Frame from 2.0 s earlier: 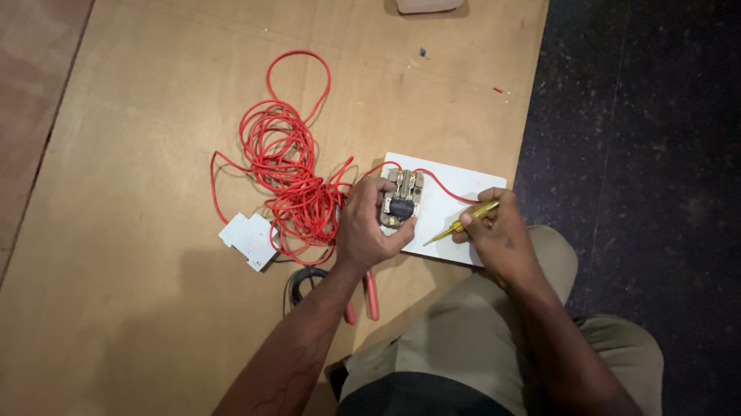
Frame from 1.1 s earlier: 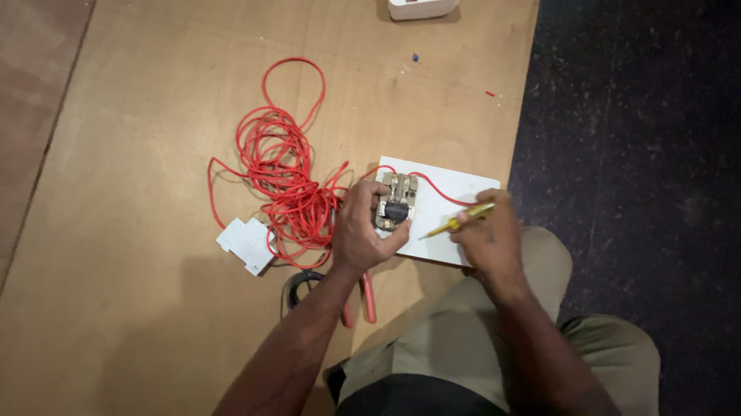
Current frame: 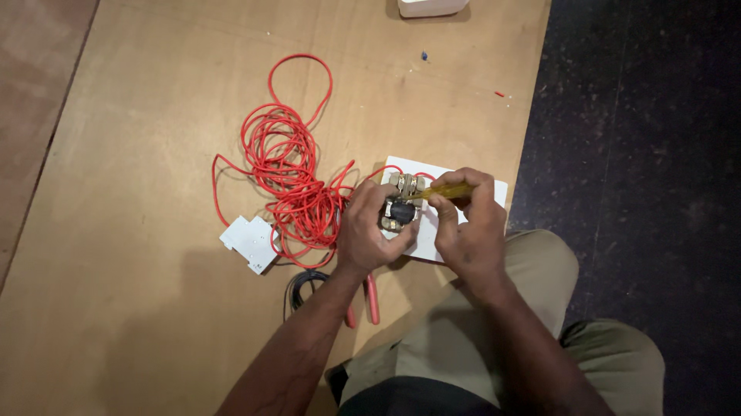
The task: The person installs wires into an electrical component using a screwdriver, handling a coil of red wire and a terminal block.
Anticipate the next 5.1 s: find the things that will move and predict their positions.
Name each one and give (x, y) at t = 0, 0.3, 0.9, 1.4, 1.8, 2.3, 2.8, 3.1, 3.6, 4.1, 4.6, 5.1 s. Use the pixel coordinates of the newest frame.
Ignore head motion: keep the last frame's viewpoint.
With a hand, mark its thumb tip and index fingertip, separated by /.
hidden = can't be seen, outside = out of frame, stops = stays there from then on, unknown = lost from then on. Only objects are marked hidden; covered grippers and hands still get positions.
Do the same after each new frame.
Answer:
yellow tester screwdriver: (442, 192) (436, 197) (435, 198) (449, 189) (463, 185) (419, 193) (445, 194) (446, 188) (438, 179) (437, 178) (436, 174) (446, 175)
right hand: (432, 194)/(452, 178) (432, 200)/(447, 183) (431, 201)/(443, 185) (442, 189)/(459, 175) (436, 182)/(441, 173) (407, 200)/(406, 189) (423, 193)/(421, 193) (425, 183)/(421, 189) (424, 183)/(425, 187) (420, 180)/(418, 188) (415, 184)/(414, 197) (426, 185)/(416, 198)

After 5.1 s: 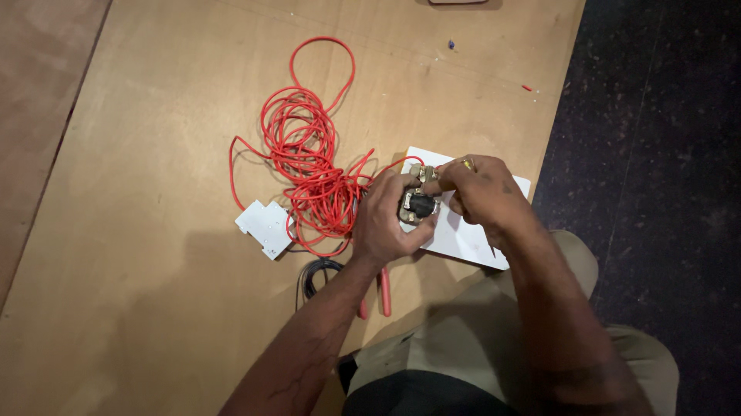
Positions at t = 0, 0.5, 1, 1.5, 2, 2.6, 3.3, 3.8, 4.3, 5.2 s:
yellow tester screwdriver: (468, 166) (460, 172) (454, 178) (448, 182) (448, 182) (444, 183) (442, 181) (443, 182) (441, 184) (465, 187)
tangled red wire: (307, 159) (307, 159) (296, 146) (266, 116) (274, 134) (274, 134) (274, 134) (274, 134) (274, 104) (286, 92)
black wire coil: (318, 276) (318, 276) (318, 276) (318, 276) (312, 265) (264, 290) (280, 268) stops
left hand: (431, 216)/(416, 183) (427, 216)/(415, 184) (346, 226)/(363, 186) (285, 174)/(307, 152) (302, 257)/(277, 256) (250, 279)/(253, 255) (311, 273)/(286, 230) (326, 310)/(321, 267) (284, 193)/(283, 187) (440, 203)/(413, 153)
right hand: (447, 176)/(436, 189) (441, 176)/(433, 192) (438, 178)/(433, 188) (434, 181)/(427, 187) (434, 182)/(429, 188) (432, 182)/(426, 188) (429, 180)/(430, 180) (431, 180)/(432, 180) (429, 183)/(434, 179) (438, 187)/(437, 188)

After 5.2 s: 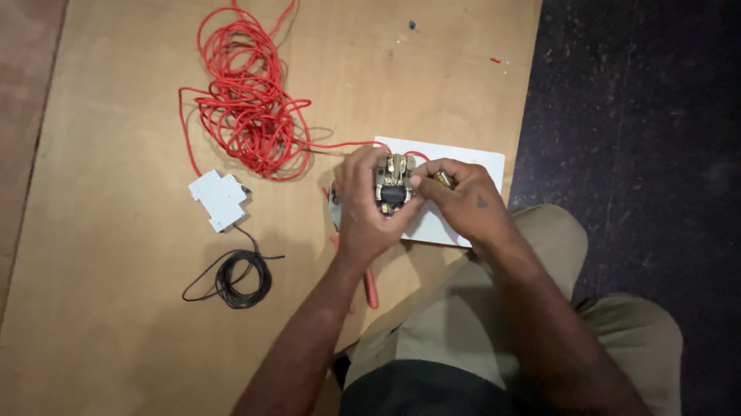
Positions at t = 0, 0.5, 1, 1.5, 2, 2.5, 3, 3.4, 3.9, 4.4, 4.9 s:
yellow tester screwdriver: (443, 180) (416, 178) (443, 170) (437, 172) (432, 173) stops
left hand: (419, 199)/(383, 151) (410, 203)/(378, 170) (416, 204)/(387, 178) (390, 173)/(385, 185) (396, 169)/(391, 193) (387, 172)/(379, 183) (373, 177)/(374, 186) (379, 178)/(377, 181) (387, 172)/(374, 190) (389, 171)/(385, 180) (383, 166)/(384, 183)
right hand: (416, 183)/(416, 183) (399, 186)/(399, 176) (418, 172)/(416, 175) (413, 172)/(414, 174) stops

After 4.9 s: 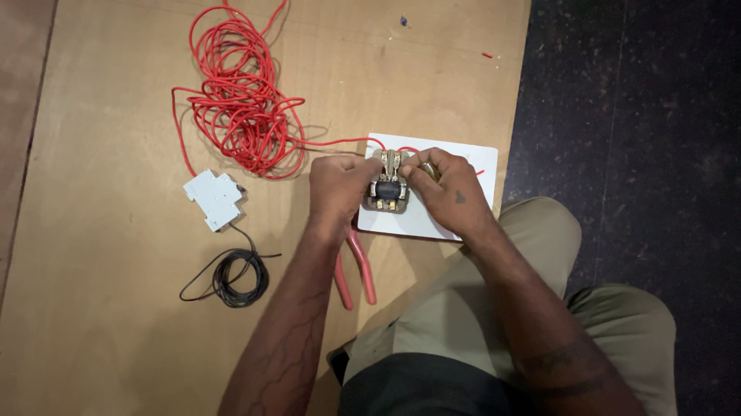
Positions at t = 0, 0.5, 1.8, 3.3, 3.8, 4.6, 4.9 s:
yellow tester screwdriver: (428, 171) (428, 172) (428, 173) (420, 172) (419, 170) (406, 159) (400, 159)
left hand: (378, 161)/(380, 177) (386, 160)/(375, 182) (384, 162)/(372, 180) (381, 163)/(378, 174) (369, 161)/(373, 163) (365, 169)/(369, 169) (377, 199)/(368, 169)
right hand: (405, 169)/(411, 168) (405, 169)/(410, 169) (403, 173)/(408, 171) (400, 178)/(400, 177) (399, 177)/(400, 170) (389, 176)/(391, 168) (387, 169)/(387, 158)

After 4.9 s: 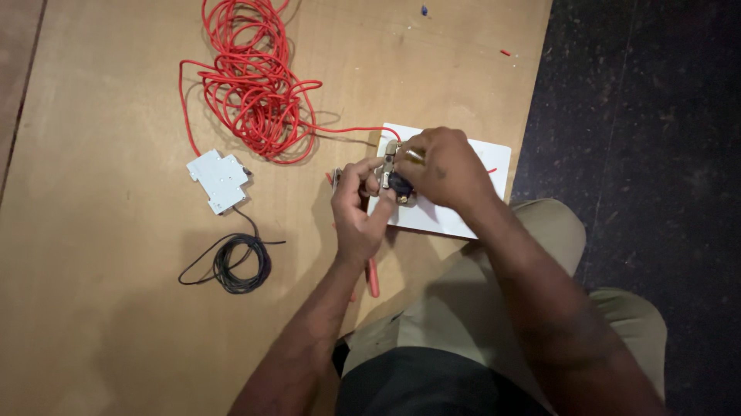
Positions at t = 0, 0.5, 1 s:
yellow tester screwdriver: (415, 155) (394, 163) (390, 162)
left hand: (388, 195)/(381, 164) (411, 200)/(384, 164) (409, 204)/(377, 165)

